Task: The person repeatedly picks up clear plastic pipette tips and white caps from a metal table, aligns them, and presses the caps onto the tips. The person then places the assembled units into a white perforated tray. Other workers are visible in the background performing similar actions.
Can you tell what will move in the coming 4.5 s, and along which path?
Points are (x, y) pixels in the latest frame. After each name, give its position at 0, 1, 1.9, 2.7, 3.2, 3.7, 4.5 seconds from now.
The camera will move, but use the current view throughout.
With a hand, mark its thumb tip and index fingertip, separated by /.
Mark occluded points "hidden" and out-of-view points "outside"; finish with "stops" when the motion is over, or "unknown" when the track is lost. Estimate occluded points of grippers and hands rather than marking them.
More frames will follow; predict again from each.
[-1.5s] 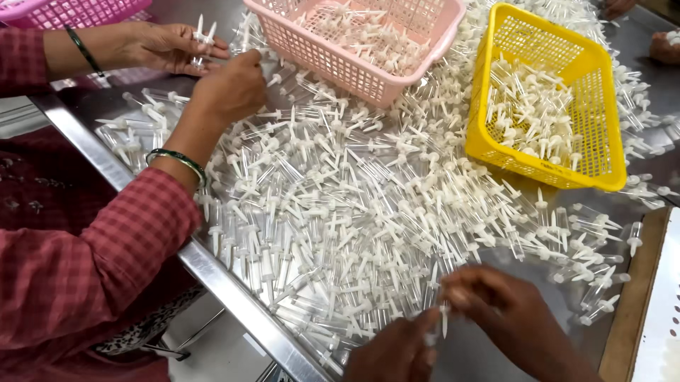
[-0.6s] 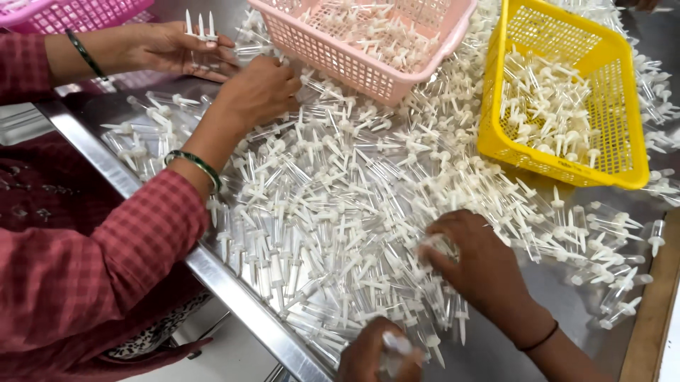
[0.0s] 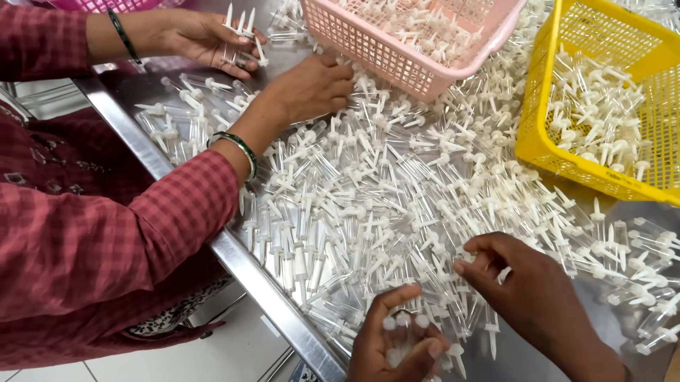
bunch of clear tubes with white pointed caps: (407, 334) (438, 369) (419, 322) stops
bunch of clear tubes with white pointed caps: hidden hidden (523, 328) (528, 325) outside (479, 262) (498, 372)
left hand: (329, 102)/(333, 103) (436, 331)/(470, 326) (426, 319)/(430, 289) stops
right hand: (458, 268)/(475, 252) (475, 359)/(457, 333) (521, 341)/(507, 322) (510, 329)/(521, 310) outside (465, 271)/(483, 250) outside/(490, 359)

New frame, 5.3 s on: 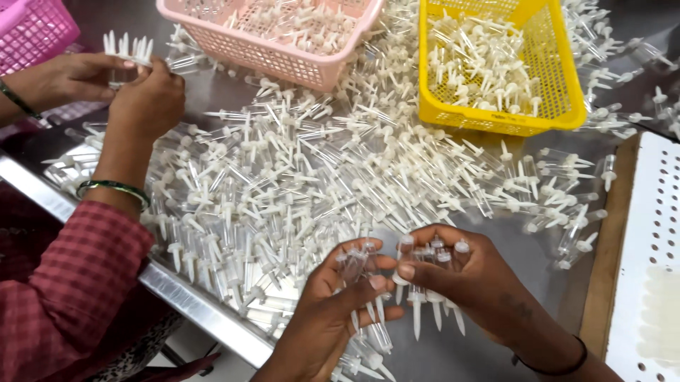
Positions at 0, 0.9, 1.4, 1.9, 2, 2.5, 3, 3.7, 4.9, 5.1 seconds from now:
bunch of clear tubes with white pointed caps: (361, 281) (376, 273) (394, 285) (399, 291) (400, 291) (394, 305) (402, 320) (414, 322) (382, 285) (363, 282)
bunch of clear tubes with white pointed caps: (432, 278) (483, 254) (499, 248) (471, 279) (472, 279) (491, 322) (521, 333) (520, 312) (482, 261) (481, 275)
left hand: (380, 278)/(379, 249) (384, 268)/(383, 226) (365, 239)/(421, 235) (447, 315)/(418, 271) (445, 313)/(416, 272) (437, 311)/(412, 280) (428, 299)/(418, 294) (457, 330)/(438, 304) (418, 301)/(401, 267) (399, 296)/(383, 264)
right hand: (409, 269)/(405, 250) (469, 231)/(453, 211) (491, 225)/(479, 197) (450, 262)/(445, 244) (452, 256)/(445, 241) (434, 316)/(466, 277) (489, 325)/(511, 274) (461, 329)/(483, 293) (468, 259)/(466, 260) (468, 273)/(464, 274)

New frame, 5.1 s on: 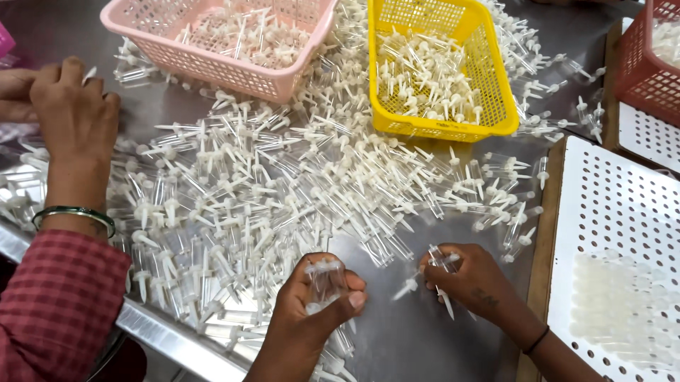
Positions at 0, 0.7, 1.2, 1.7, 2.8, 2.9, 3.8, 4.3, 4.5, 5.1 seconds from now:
bunch of clear tubes with white pointed caps: (326, 288) (381, 291) hidden hidden hidden hidden hidden hidden hidden hidden
bunch of clear tubes with white pointed caps: (441, 270) (456, 281) hidden hidden hidden hidden hidden hidden hidden hidden
bunch of clear tubes with white pointed caps: hidden hidden hidden hidden hidden hidden (405, 284) (381, 272) (378, 272) (373, 267)
bunch of clear tubes with white pointed caps: hidden hidden hidden hidden hidden hidden hidden hidden (464, 323) (467, 222)
left hand: (360, 298)/(346, 268) (399, 279)/(398, 262) (436, 120)/(415, 118) (386, 196)/(381, 161) (473, 322)/(472, 319) (484, 312)/(481, 318) (400, 255)/(423, 255) (380, 236)/(392, 235) (378, 235)/(392, 232) (369, 232)/(385, 226)
right hand: (428, 269)/(426, 271) (434, 277)/(435, 271) (514, 114)/(521, 109) (433, 184)/(443, 160) (515, 336)/(504, 323) (517, 338)/(507, 323) (442, 283)/(448, 264) (469, 320)/(452, 304) (466, 334)/(454, 324) (456, 234)/(469, 221)

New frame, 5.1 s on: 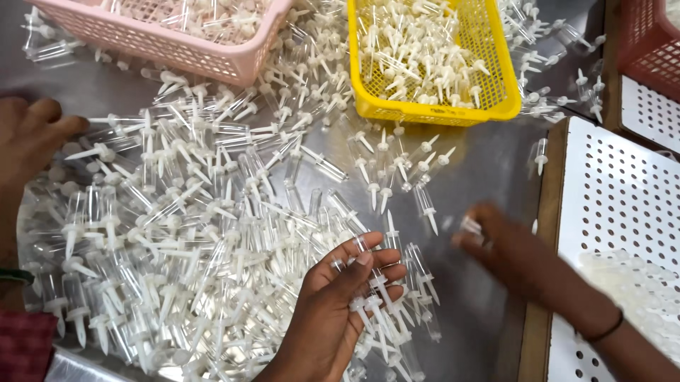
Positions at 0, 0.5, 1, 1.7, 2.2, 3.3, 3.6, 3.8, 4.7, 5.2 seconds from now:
bunch of clear tubes with white pointed caps: (368, 292) (351, 284) (347, 293) (348, 283) (342, 276) (327, 287) (338, 261) (335, 247) (374, 289) (374, 309)
bunch of clear tubes with white pointed caps: (467, 227) (450, 215) (406, 257) (439, 230) hidden hidden hidden hidden (440, 274) (435, 274)
left hand: (363, 253)/(379, 240) (343, 237)/(347, 208) (350, 254)/(350, 219) (360, 252)/(362, 226) (351, 246)/(355, 222) (327, 248)/(339, 226) (339, 241)/(347, 222) (340, 238)/(346, 219) (388, 285)/(395, 252) (382, 278)/(395, 256)
right hand: (455, 241)/(469, 225) (444, 230)/(454, 227) (417, 262)/(401, 243) (418, 234)/(423, 230) (409, 191)/(418, 162) (409, 290)/(385, 291) (416, 263)/(411, 254) unknown

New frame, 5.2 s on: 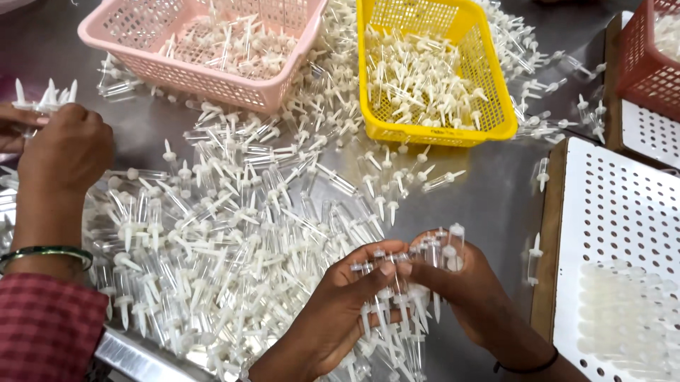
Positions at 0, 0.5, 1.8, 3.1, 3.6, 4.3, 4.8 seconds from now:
bunch of clear tubes with white pointed caps: (382, 295) (385, 294) (401, 307) (390, 290) (385, 286) (394, 294) (387, 292)
bunch of clear tubes with white pointed caps: (438, 267) (440, 275) (472, 297) (459, 270) (464, 270) (483, 283) (466, 293)
left hand: (389, 265)/(402, 252) (404, 279)/(404, 254) (416, 306)/(418, 246) (414, 297)/(404, 242) (407, 296)/(403, 243) (419, 318)/(417, 249) (415, 315)/(412, 271)
right hand: (409, 269)/(409, 256) (421, 257)/(395, 258) (422, 317)/(445, 271) (449, 275)/(425, 245) (454, 277)/(428, 250) (461, 302)/(436, 260) (421, 312)/(428, 261)

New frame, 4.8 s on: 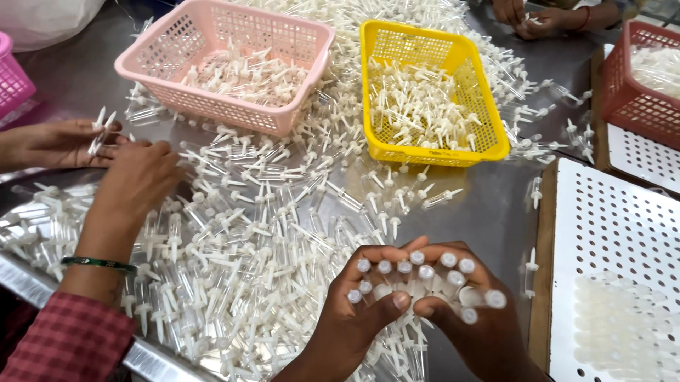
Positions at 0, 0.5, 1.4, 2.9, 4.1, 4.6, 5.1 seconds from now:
bunch of clear tubes with white pointed caps: (382, 278) (392, 312) hidden hidden hidden hidden hidden
bunch of clear tubes with white pointed caps: (457, 284) (426, 284) hidden hidden hidden hidden hidden
small bunch of clear tubes with white caps: hidden hidden hidden (308, 177) (297, 175) stops
small bunch of clear tubes with white caps: hidden hidden hidden (399, 188) (384, 204) (365, 198) (404, 181)
left hand: (406, 296)/(405, 261) (401, 280)/(401, 261) (416, 192)/(417, 193) (323, 173)/(316, 158) (308, 176)/(312, 154) (306, 174)/(309, 156) (302, 175)/(305, 155)
right hand: (414, 301)/(423, 257) (400, 283)/(408, 247) (439, 238)/(437, 230) (414, 189)/(403, 175) (374, 220)/(390, 206) (374, 198)/(362, 186) (390, 200)/(394, 183)

